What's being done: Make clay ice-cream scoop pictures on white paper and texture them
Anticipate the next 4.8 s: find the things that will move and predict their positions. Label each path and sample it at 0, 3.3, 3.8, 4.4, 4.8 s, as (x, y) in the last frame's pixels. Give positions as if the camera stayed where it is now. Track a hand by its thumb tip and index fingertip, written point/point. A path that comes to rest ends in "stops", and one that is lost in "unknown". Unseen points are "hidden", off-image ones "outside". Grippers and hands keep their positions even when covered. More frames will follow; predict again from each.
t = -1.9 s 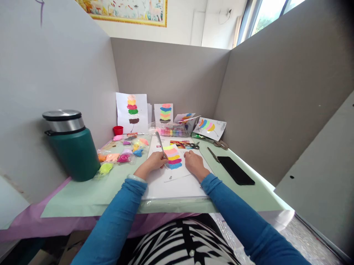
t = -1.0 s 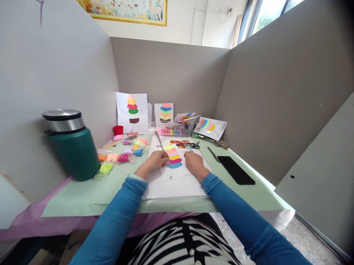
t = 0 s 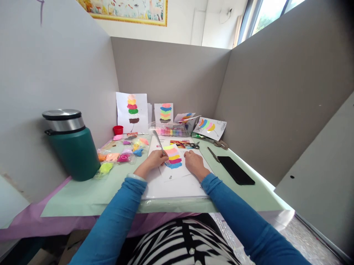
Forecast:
metal fork: (161, 147) (152, 144) (152, 145) (146, 143) (141, 140)
left hand: (166, 158)/(164, 164) (162, 155)/(161, 160) (162, 154)/(162, 158) (156, 148)/(158, 153) (154, 140)/(158, 144)

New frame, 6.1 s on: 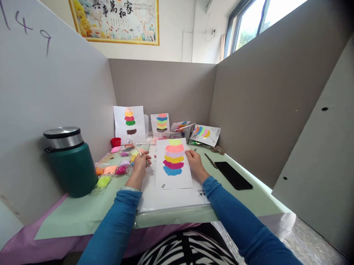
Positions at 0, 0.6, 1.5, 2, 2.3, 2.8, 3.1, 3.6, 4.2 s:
metal fork: (139, 152) (151, 155) (148, 149) (151, 148) (154, 152) (151, 150) (148, 150) (149, 151) (161, 152)
left hand: (149, 155)/(149, 153) (158, 157)/(151, 161) (154, 152)/(150, 157) (155, 153)/(153, 157) (159, 155)/(156, 160) (156, 153)/(151, 159) (154, 153)/(149, 158) (153, 153)/(151, 158) (160, 156)/(162, 161)
right hand: (186, 151)/(185, 155) (183, 153)/(182, 157) (183, 153)/(182, 157) (185, 152)/(184, 157) (187, 151)/(186, 156) (182, 155)/(183, 159) (180, 157)/(180, 161) (182, 155)/(182, 160) (185, 153)/(183, 156)

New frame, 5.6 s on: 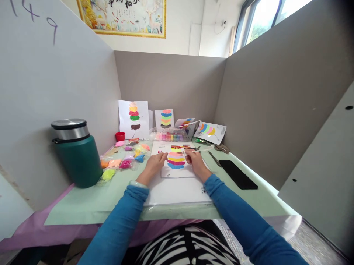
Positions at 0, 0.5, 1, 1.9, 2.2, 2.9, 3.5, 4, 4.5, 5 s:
metal fork: (199, 151) (193, 153) (198, 151) (211, 167) stops
dark gray pen: (215, 159) (215, 159) (212, 158) (209, 156) (208, 147) (177, 160) (187, 155) (183, 158) (181, 154) (180, 157)
left hand: (166, 154)/(167, 160) (162, 164)/(162, 162) (158, 162)/(162, 157) (160, 162)/(164, 158) (160, 162)/(164, 158) (168, 156)/(168, 152) (176, 161)/(173, 165) (165, 165)/(164, 162) stops
right hand: (185, 151)/(187, 155) (183, 159)/(181, 163) (199, 152)/(196, 150) (214, 158)/(214, 156) (204, 147)/(206, 144) (180, 163)/(177, 161) (174, 159)/(174, 159) (172, 162)/(174, 165) stops

